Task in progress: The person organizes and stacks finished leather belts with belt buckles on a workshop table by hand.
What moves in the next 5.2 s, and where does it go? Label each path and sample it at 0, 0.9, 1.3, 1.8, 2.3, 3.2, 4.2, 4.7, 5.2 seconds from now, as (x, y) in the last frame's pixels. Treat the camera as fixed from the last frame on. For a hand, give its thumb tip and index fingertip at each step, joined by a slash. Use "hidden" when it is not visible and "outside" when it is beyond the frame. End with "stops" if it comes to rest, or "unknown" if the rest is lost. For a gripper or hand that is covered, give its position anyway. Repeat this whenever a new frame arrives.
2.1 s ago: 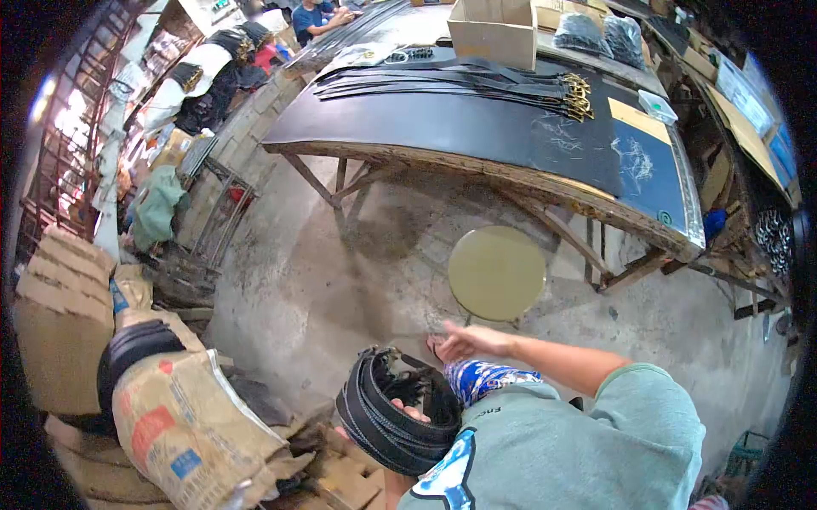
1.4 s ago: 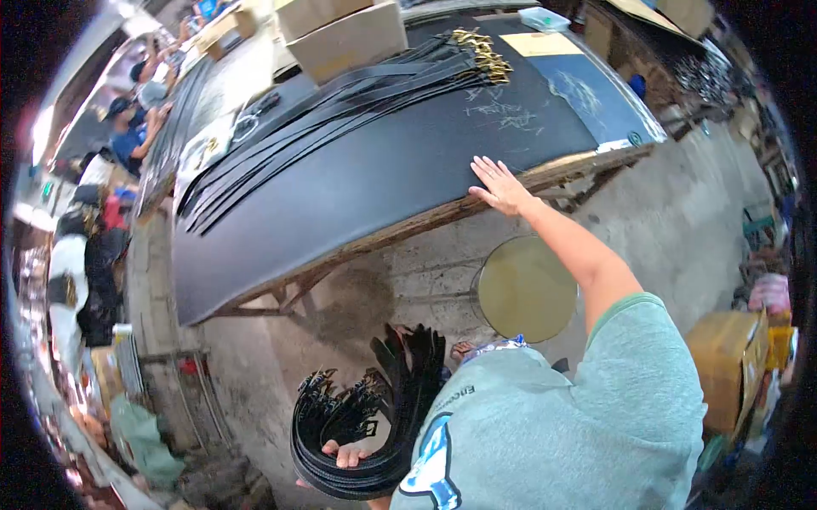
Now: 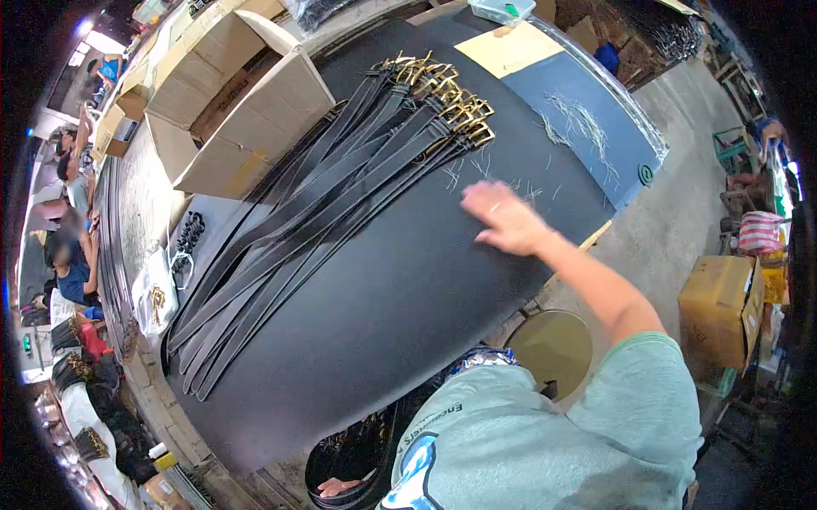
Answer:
large bundle of black belts: (355, 465) (354, 468) (357, 476) (343, 497) outside outside (144, 488) (346, 267) (337, 217)
white thread scraps: (498, 178) (578, 118) (587, 133) stops
left hand: (280, 485)/(293, 447) (284, 497)/(291, 458) (299, 507)/(305, 468) outside/(330, 485) outside outside (230, 498)/(250, 467) (232, 409)/(248, 411) (214, 346)/(208, 356)
right hand: (480, 238)/(467, 202) (560, 139)/(572, 123) (378, 242)/(386, 263) (309, 461)/(341, 495) (305, 496)/outside unknown

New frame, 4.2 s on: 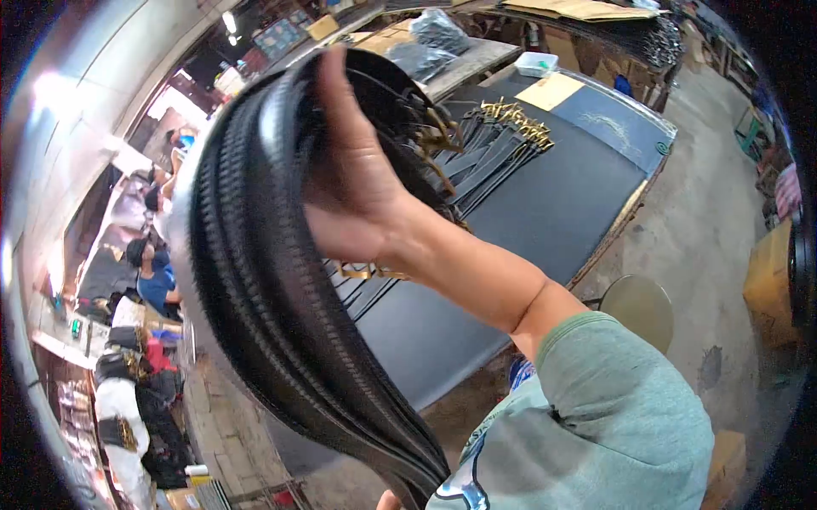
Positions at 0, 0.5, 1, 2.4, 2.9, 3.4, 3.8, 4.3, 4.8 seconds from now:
large bundle of black belts: (268, 268) (487, 172) (469, 174) (430, 260) stops
round olive stool: (636, 312) (636, 312) (636, 312) (636, 312) (636, 312) (636, 330) (634, 309) hidden hidden
left hand: (308, 446)/(347, 416) (345, 353)/(354, 375) (332, 310)/(318, 329) (362, 299)/(363, 276) (532, 344)/(533, 321) (509, 299)/(503, 276) (503, 290)/(498, 272) (501, 288)/(498, 271) (505, 292)/(494, 265)
right hand: (372, 47)/(258, 106) (554, 58)/(482, 56) (559, 79)/(532, 75) (621, 375)/(622, 389) (646, 362)/(629, 364) (643, 367)/(636, 369) (629, 326)/(629, 337) (587, 320)/(583, 311) (593, 262)/(586, 261)

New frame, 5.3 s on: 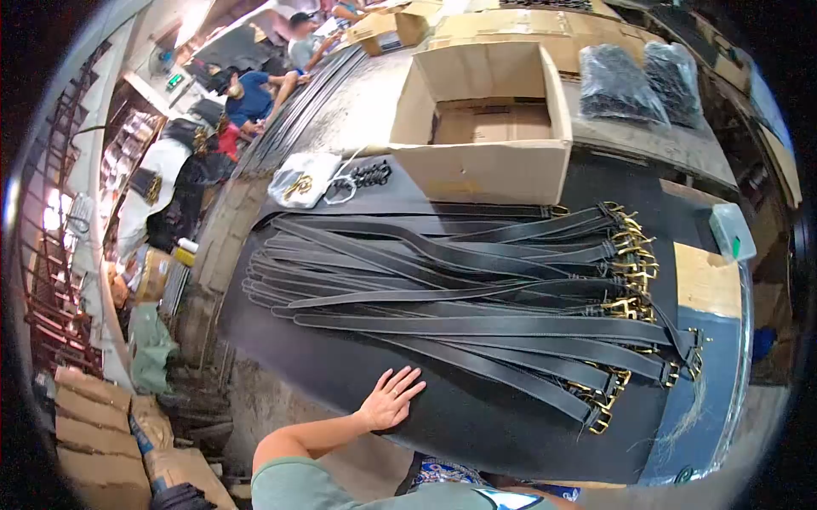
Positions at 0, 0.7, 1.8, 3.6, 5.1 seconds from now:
few black belts with brass buckles: (492, 328) (492, 328) (490, 308) (523, 286) (459, 363)
left hand: (407, 404)/(423, 384) (409, 390)/(417, 382) (482, 367)/(487, 312) (295, 342)/(298, 326) (416, 397)/(428, 389)
right hand: (518, 453)/(525, 442) (488, 497)/(493, 480) (664, 360)/(674, 318) unknown

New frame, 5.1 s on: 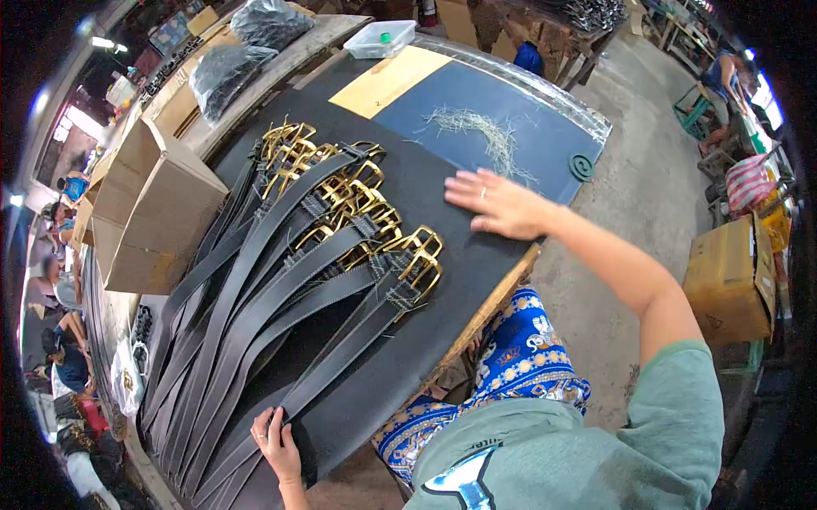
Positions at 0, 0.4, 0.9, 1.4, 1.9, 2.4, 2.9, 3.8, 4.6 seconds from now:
few black belts with brass buckles: (325, 370) (310, 386) (328, 387) (332, 392) (331, 393) (314, 411) (328, 404) stops
few black belts with brass buckles: hidden hidden hidden hidden hidden (237, 339) (237, 339) (217, 381) (226, 359)
left hand: (286, 427)/(279, 412) (287, 428)/(279, 411) (298, 432)/(290, 414) (301, 448)/(287, 426) (304, 440)/(290, 418) (306, 438)/(287, 418) (294, 374)/(261, 345) (230, 363)/(223, 344) (169, 429)/(131, 401)
right hand: (473, 222)/(451, 189) (437, 216)/(407, 161) (460, 282)/(426, 258) (473, 299)/(442, 271) (457, 315)/(424, 291) (426, 328)/(397, 312) (419, 301)/(392, 249) (359, 234)/(331, 213) (369, 251)/(355, 218)

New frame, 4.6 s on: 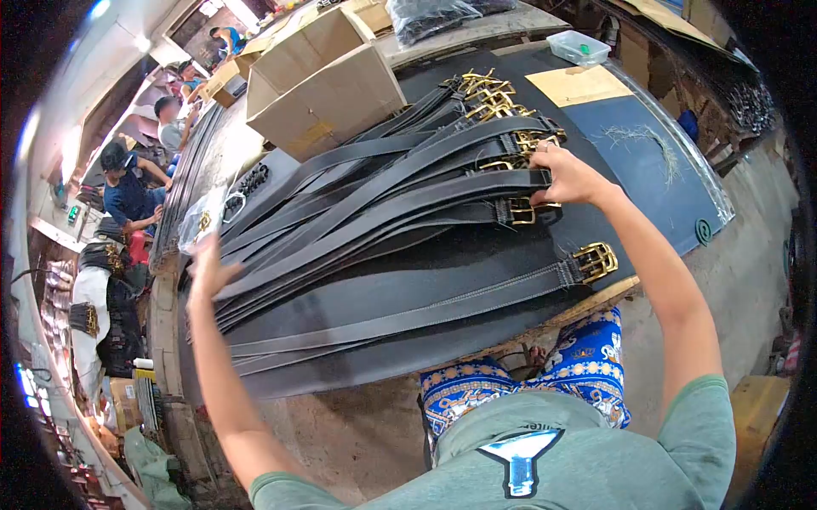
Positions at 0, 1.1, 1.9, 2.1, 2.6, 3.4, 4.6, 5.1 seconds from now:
few black belts with brass buckles: (370, 219) (391, 281) (408, 273) stops
few black belts with brass buckles: (364, 187) (364, 187) (364, 187) (395, 174) (396, 176) (402, 277) (405, 264) (405, 264)
left hand: (235, 270)/(213, 227) (153, 332)/(154, 313) (396, 224)/(389, 191) (413, 187)/(398, 156) (361, 204)/(359, 176) (249, 325)/(222, 288) (536, 322)/(551, 316) (539, 313)/(544, 302)
right hand: (536, 201)/(536, 170) (563, 244)/(568, 222) (557, 176)/(558, 165) (554, 131)/(547, 110) (576, 129)/(566, 105) (563, 256)/(549, 217) (717, 232)/(718, 228) (714, 235)/(712, 230)

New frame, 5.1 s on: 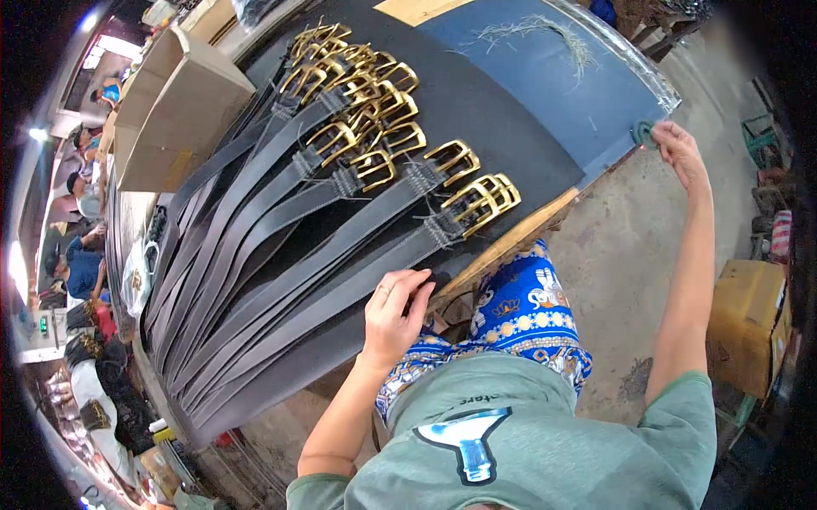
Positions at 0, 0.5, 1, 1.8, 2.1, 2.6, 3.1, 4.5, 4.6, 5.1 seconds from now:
green mosquito coil: (646, 134) (660, 128) (666, 119) (449, 205) (436, 224) (433, 223) (432, 224) (422, 192) (423, 192) (459, 203)
few black belts with brass buckles: (325, 309) (320, 310) (305, 289) (292, 305) stops
left hand: (426, 286)/(425, 275) (432, 252)/(414, 223) (415, 225)/(397, 196) (394, 224)/(390, 220) (393, 222)/(390, 221) (393, 222)/(389, 222) (390, 221)/(387, 221) (402, 189)/(397, 189) (398, 189)/(394, 189) (414, 205)/(416, 193)
right hand: (659, 129)/(656, 123) (671, 127)/(665, 121) (672, 119)/(665, 108) (464, 221)/(472, 220) (447, 235)/(464, 235) (445, 237)/(461, 236) (445, 237)/(461, 237) (440, 198)/(457, 196) (441, 198)/(460, 198) (469, 217)/(487, 221)

